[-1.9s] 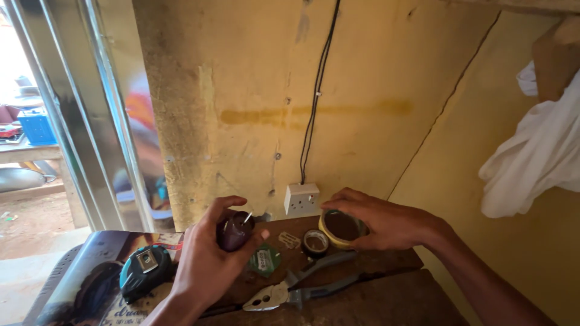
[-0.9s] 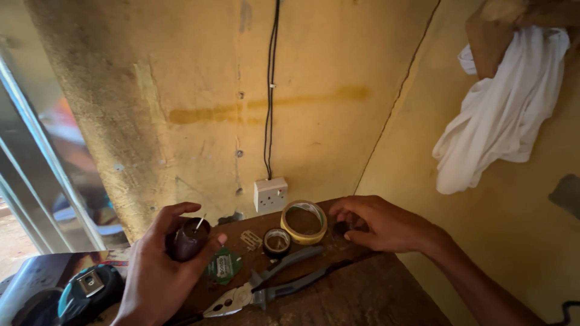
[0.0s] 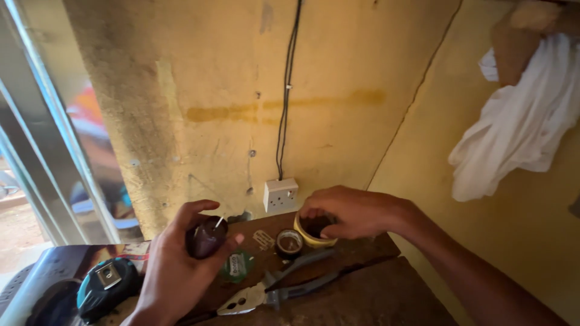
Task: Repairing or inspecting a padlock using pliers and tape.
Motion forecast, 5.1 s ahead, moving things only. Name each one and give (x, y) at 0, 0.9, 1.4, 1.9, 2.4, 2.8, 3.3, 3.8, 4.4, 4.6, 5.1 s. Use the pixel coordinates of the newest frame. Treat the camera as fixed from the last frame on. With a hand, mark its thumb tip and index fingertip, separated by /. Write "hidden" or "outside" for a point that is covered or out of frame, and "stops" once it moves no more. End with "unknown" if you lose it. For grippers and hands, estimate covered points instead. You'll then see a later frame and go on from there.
yellow tape roll: (316, 227) (338, 231) (331, 231) stops
right hand: (324, 238)/(308, 220) (352, 239)/(328, 217) (335, 242)/(322, 227) (334, 237)/(322, 225) (340, 237)/(322, 227) (338, 237)/(320, 228) (351, 227)/(340, 219) (374, 235)/(371, 233) (325, 195)/(321, 191) (302, 187)/(303, 186) (297, 201)/(303, 199)

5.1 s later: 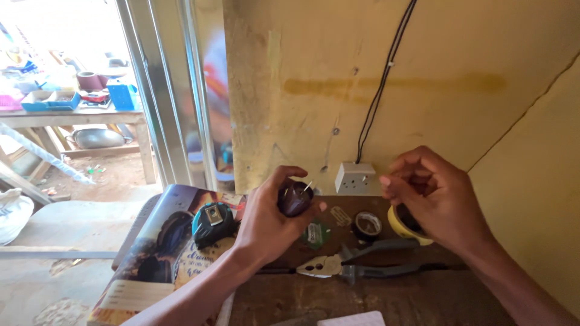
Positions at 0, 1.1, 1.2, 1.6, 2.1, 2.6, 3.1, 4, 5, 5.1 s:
silver key: (307, 187) (306, 181) (306, 182) (307, 182) (307, 182) (306, 183) (307, 183) (300, 187) (294, 183) (295, 184)
right hand: (388, 181)/(394, 181) (412, 179)/(407, 172) (418, 174)/(418, 173) (419, 186)/(434, 194) (415, 196)/(425, 199) (412, 207)/(421, 207) (388, 201)/(390, 197) (418, 216)/(418, 209) (378, 295)/(356, 246) (376, 295)/(356, 249)

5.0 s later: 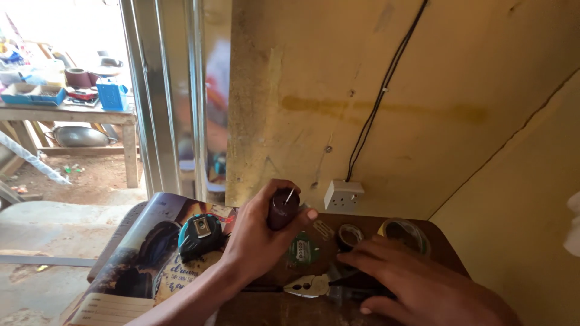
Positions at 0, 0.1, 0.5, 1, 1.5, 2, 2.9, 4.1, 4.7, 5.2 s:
silver key: (290, 196) (291, 197) (284, 197) (296, 208) (286, 196) (288, 199) (291, 204) (282, 202) (290, 209) (288, 201)
grey-handled pliers: (335, 285) (335, 287) (395, 214) (340, 228) (325, 231) (328, 217) (377, 212) (342, 222) (360, 215) (377, 200)
left hand: (314, 214)/(293, 192) (314, 215)/(295, 194) (312, 211)/(294, 196) (302, 229)/(301, 206) (299, 219)/(290, 196) (303, 222)/(297, 194) (311, 213)/(293, 195) (302, 215)/(290, 202) (314, 216)/(295, 201) (316, 215)/(292, 197)
right hand: (367, 311)/(346, 261) (365, 311)/(346, 264) (392, 249)/(383, 222) (354, 237)/(365, 211) (346, 255)/(341, 208) (354, 221)/(363, 197) (367, 238)/(368, 236) (348, 246)/(359, 207) (395, 225)/(340, 232) (409, 211)/(355, 217)

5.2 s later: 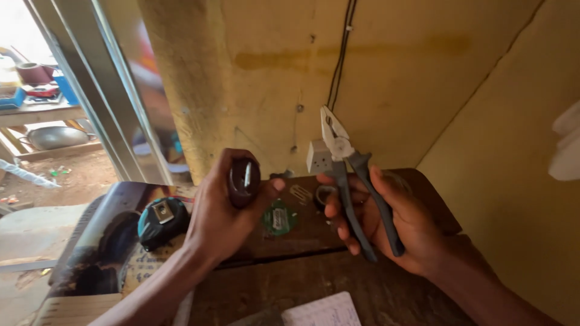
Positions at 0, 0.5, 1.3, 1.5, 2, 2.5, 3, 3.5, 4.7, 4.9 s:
dark maroon padlock: (243, 181) (244, 182) (254, 194) (260, 198) (251, 194) (228, 175) (250, 188) (269, 199) stops
silver key: (247, 174) (250, 174) (264, 192) (270, 197) (259, 192) (231, 168) (261, 187) (290, 202) (279, 213) (286, 209)
grey-handled pliers: (345, 158) (345, 163) (351, 196) (325, 210) (330, 203) (311, 248) (282, 254) (280, 246) stops
left hand: (280, 184)/(252, 168) (277, 185)/(249, 163) (268, 210)/(261, 178) (275, 216)/(264, 178) (268, 210)/(257, 174) (248, 182)/(231, 159) (267, 204)/(249, 163) (268, 207)/(269, 173) (263, 215)/(271, 178) (267, 213)/(274, 174)
right hand: (379, 165)/(325, 180) (381, 172)/(324, 187) (366, 216)/(336, 210) (334, 226)/(335, 232) (352, 217)/(334, 217) (325, 275)/(316, 229) (294, 252)/(294, 216) (297, 193)/(300, 221) (279, 206)/(285, 231) (291, 199)/(294, 222)

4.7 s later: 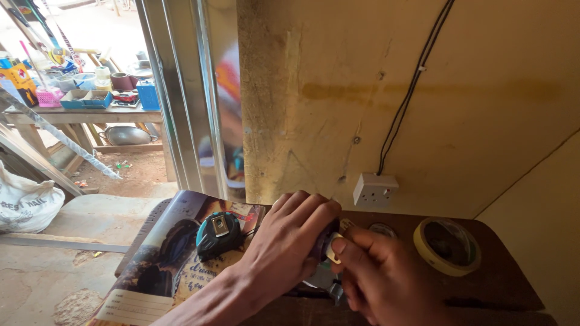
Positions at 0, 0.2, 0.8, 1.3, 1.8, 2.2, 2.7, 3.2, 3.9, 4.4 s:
dark maroon padlock: (325, 241) (329, 239) (332, 241) (330, 241) (304, 221) (309, 233) (308, 233) (320, 252) (326, 254) (346, 191)
silver key: (333, 249) (342, 246) (347, 250) (348, 255) (366, 205) (367, 207) (358, 225) (357, 260) (343, 257) (374, 214)
left hand: (319, 250)/(336, 213) (325, 250)/(339, 210) (327, 247)/(341, 210) (322, 256)/(339, 211) (321, 234)/(315, 196) (330, 241)/(323, 203) (345, 240)/(327, 205) (323, 247)/(336, 222) (326, 257)/(342, 223) (314, 220)/(301, 158)
right hand: (335, 241)/(338, 270) (348, 237)/(349, 262) (347, 252)/(356, 271) (348, 264)/(363, 283) (383, 216)/(374, 212) (384, 216)/(371, 202) (369, 240)/(373, 221) (351, 259)/(373, 270) (341, 253)/(345, 257) (383, 208)/(370, 213)

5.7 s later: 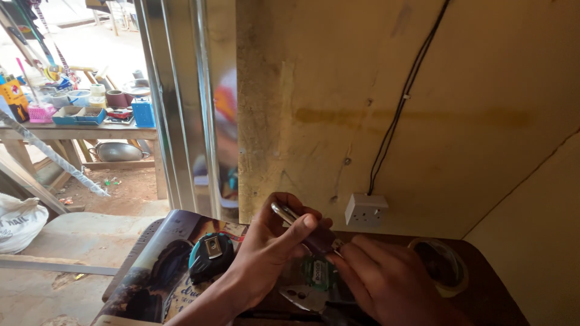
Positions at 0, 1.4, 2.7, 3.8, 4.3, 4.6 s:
dark maroon padlock: (317, 237) (313, 241) (317, 246) (313, 245) (344, 221) (343, 222)
silver key: (336, 248) (334, 264) hidden hidden (366, 233) (368, 233)
left hand: (307, 215)/(301, 210) (304, 215)/(301, 213) (316, 218)/(302, 214) (305, 210)/(303, 215) (262, 189)/(316, 199) (285, 195)/(301, 212)
right hand: (336, 266)/(342, 259) (342, 251)/(332, 275) (334, 273)/(338, 268) (330, 260)/(327, 258) (372, 219)/(366, 243) (372, 219)/(364, 239)

